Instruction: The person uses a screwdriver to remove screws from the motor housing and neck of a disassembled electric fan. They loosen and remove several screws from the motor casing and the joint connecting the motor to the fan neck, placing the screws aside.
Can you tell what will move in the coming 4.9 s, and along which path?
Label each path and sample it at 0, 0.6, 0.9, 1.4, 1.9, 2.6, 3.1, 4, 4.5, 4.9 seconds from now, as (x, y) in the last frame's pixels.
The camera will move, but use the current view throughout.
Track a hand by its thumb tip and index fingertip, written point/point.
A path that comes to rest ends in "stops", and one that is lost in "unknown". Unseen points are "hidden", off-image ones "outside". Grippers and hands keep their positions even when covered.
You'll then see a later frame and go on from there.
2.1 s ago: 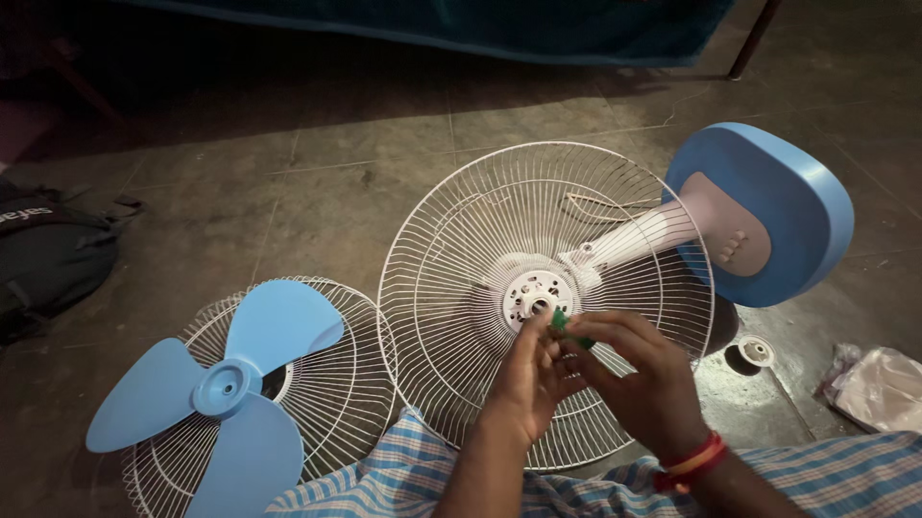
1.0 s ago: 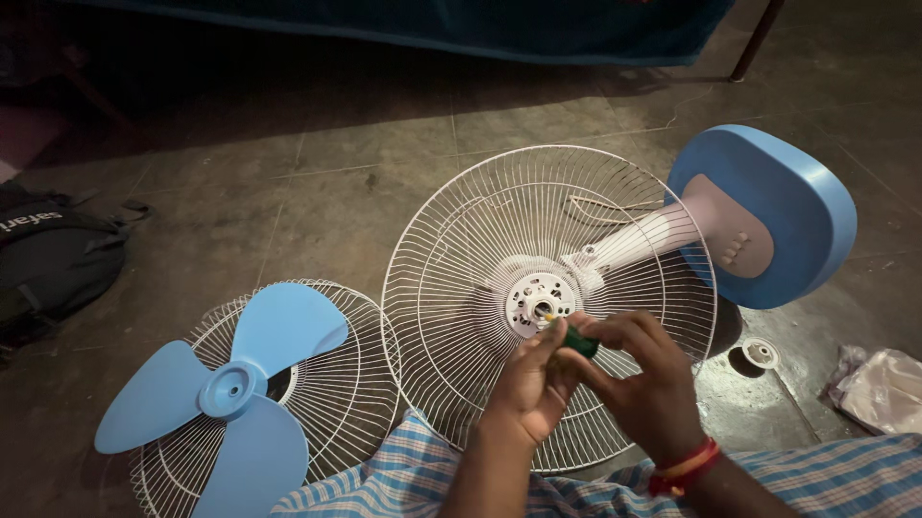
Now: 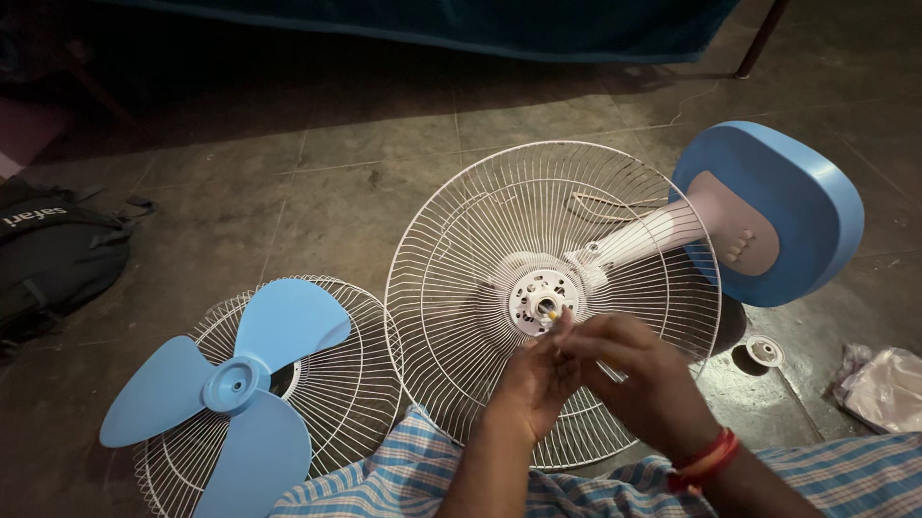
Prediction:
green-handled screwdriver: (556, 319) (567, 322) (561, 319) (565, 322) (577, 330) (573, 345) (579, 326) (688, 317) (602, 333) (576, 327)
left hand: (558, 307)/(575, 337) (551, 315)/(580, 334) (561, 323)/(576, 336) (542, 304)/(577, 335) (570, 319)/(585, 317) (565, 323)/(585, 317) (564, 315)/(576, 324) (557, 320)/(555, 308) (562, 331)/(552, 321) (435, 286)/(393, 276)
right hand: (568, 372)/(558, 345) (577, 362)/(576, 335) (576, 367)/(567, 339) (578, 364)/(573, 341) (576, 358)/(584, 332) (565, 370)/(574, 349) (574, 372)/(578, 331) (703, 276)/(697, 256) (574, 336)/(582, 322) (550, 331)/(551, 332)

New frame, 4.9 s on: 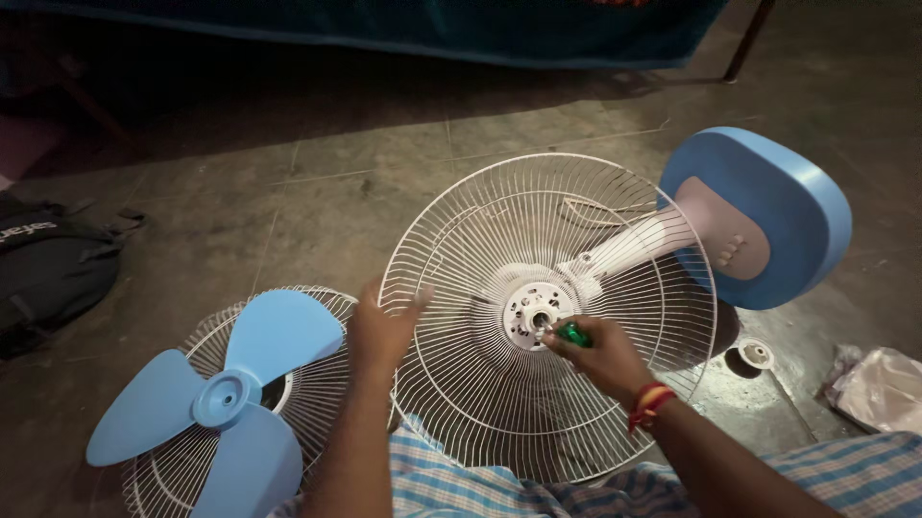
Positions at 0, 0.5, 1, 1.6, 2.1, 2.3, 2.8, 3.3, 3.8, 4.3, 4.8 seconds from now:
green-handled screwdriver: (572, 334) (571, 326) (573, 326) (674, 227) (709, 232) (733, 234) (716, 285) (700, 336) (647, 348) (681, 352) (669, 304)
table fan body with blue base and white rear grille: (576, 278) (575, 275) (576, 279) (572, 269) (581, 248) (591, 236) (612, 268) (609, 290) (575, 303) (582, 295) (589, 314)
left hand: (432, 295)/(390, 286) (425, 303)/(423, 308) (424, 306)/(421, 311) (422, 286)/(424, 297) (409, 249)/(409, 259) (410, 241)/(411, 234) (435, 306)/(413, 272) (215, 374)/(335, 319) (355, 349)/(370, 364) (392, 344)/(391, 378) (416, 343)/(399, 387)
right hand: (546, 338)/(548, 339) (549, 325)/(546, 348) (544, 332)/(563, 356) (645, 231)/(661, 231) (665, 236)/(679, 246) (685, 235)/(696, 234) (684, 363)/(680, 322) (683, 368)/(681, 337) (649, 374)/(650, 346) (666, 372)/(663, 349) (643, 305)/(647, 315)

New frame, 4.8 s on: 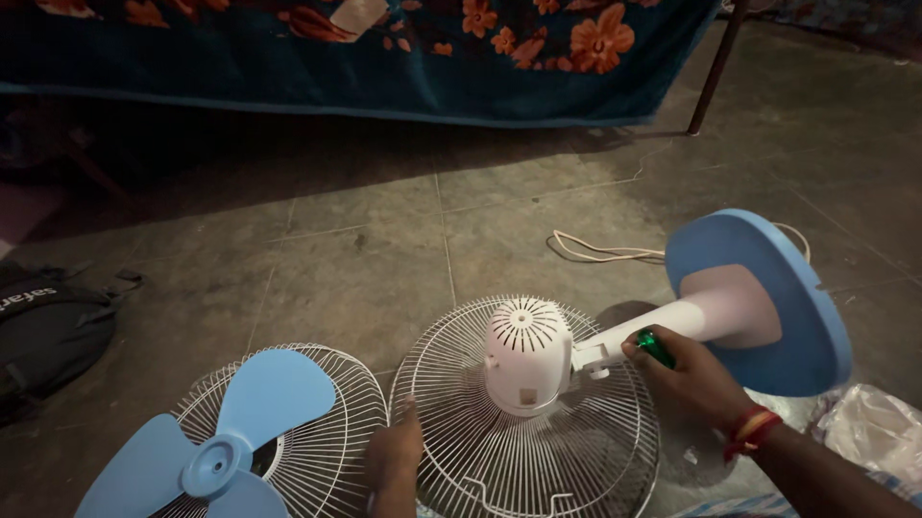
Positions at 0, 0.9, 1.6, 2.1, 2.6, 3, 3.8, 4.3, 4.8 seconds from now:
green-handled screwdriver: (653, 347) (692, 329) (654, 361) (659, 377) (570, 335) (548, 317) (556, 319) (561, 305) (568, 336)
table fan body with blue base and white rear grille: (579, 360) (617, 373) (613, 366) (611, 363) (607, 370) (609, 384) stops
left hand: (411, 399)/(395, 446) (606, 405)/(548, 329) (606, 392)/(547, 345) (592, 398)/(547, 343) (588, 401)/(539, 339) (555, 336)/(552, 331) (569, 336)/(545, 323) (565, 328)/(559, 309) (578, 337)/(580, 302)
right hand: (629, 349)/(634, 359) (749, 267)/(700, 287) (748, 318)/(735, 349) (744, 353)/(722, 364) (577, 314)/(565, 353) (523, 277)/(524, 280) (541, 322)/(532, 289) (544, 313)/(536, 287) (572, 302)/(549, 273)

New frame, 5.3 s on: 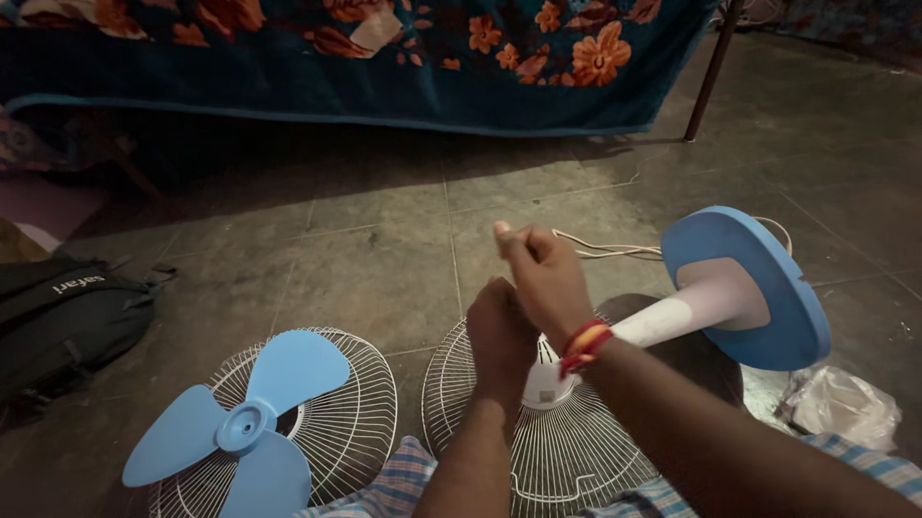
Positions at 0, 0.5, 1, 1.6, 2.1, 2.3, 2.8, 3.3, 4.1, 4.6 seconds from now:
green-handled screwdriver: (546, 297) (545, 293) hidden hidden (532, 293) (558, 268) (639, 257) (610, 335) (592, 335) (605, 325)
left hand: (538, 296)/(524, 295) (546, 309)/(548, 299) (525, 321)/(524, 310) (539, 317)/(536, 308) (545, 314)/(535, 310) (552, 317)/(537, 310) (564, 389)/(498, 315) (524, 376)/(510, 328) (514, 372)/(506, 368) (499, 357)/(505, 368)
right hand: (501, 235)/(504, 266) (526, 209)/(513, 229) (498, 214)/(505, 258) (541, 222)/(536, 244) (497, 239)/(503, 251) (533, 272)/(543, 253) (602, 245)/(610, 256) (584, 382)/(589, 327) (564, 384)/(577, 326) (576, 345)/(579, 314)

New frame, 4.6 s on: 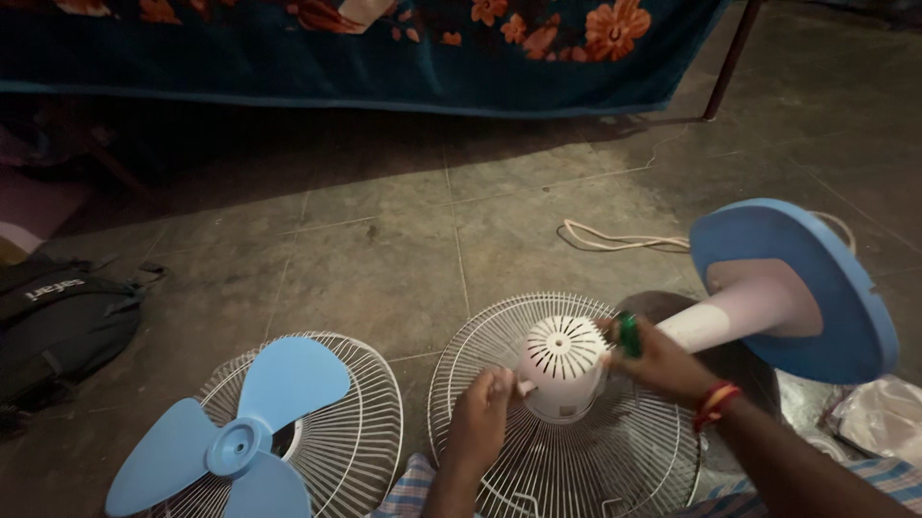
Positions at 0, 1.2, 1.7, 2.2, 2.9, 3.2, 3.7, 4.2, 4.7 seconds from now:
green-handled screwdriver: (627, 335) (588, 298) (575, 293) (595, 297) (607, 320) (603, 324) (654, 288) (612, 331) (616, 335)
left hand: (510, 371)/(516, 381) (533, 387)/(518, 380) (515, 384)/(519, 394) (554, 410)/(505, 368) (531, 360)/(553, 341) (585, 411)/(535, 343) (577, 407)/(531, 341) stops
right hand: (595, 357)/(596, 322) (582, 278)/(589, 290) (548, 299)/(568, 307) (562, 331)/(587, 300) (565, 378)/(582, 316) (561, 381)/(579, 320) (639, 335)/(663, 319) (630, 382)/(622, 322) (633, 382)/(631, 341)

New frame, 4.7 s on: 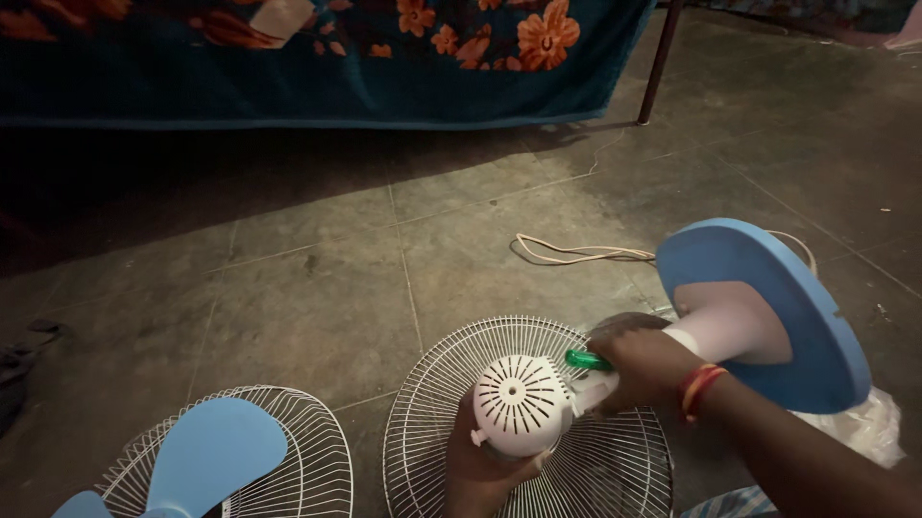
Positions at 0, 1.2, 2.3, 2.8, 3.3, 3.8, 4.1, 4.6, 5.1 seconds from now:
green-handled screwdriver: (586, 360) (588, 342) (587, 354) (578, 373) (577, 369) (575, 337) (489, 359) (507, 359) (523, 358)
table fan body with blue base and white rear grille: (582, 393) (574, 381) (563, 387) (588, 407) (590, 412) (575, 412) (573, 412) (571, 408) (578, 413)
left hand: (548, 458)/(492, 378) (414, 426)/(381, 473) (432, 408)/(403, 411) (554, 458)/(536, 360) (555, 464)/(527, 359) (472, 440)/(462, 420) (460, 426)/(467, 439) (471, 421)/(472, 426) (482, 441)/(468, 431)
right hand: (609, 413)/(603, 364) (604, 396)/(587, 339) (598, 397)/(588, 353) (602, 443)/(578, 373) (590, 433)/(569, 355) (550, 379)/(546, 353) (468, 425)/(505, 373) (475, 416)/(491, 359) (481, 409)/(496, 362)

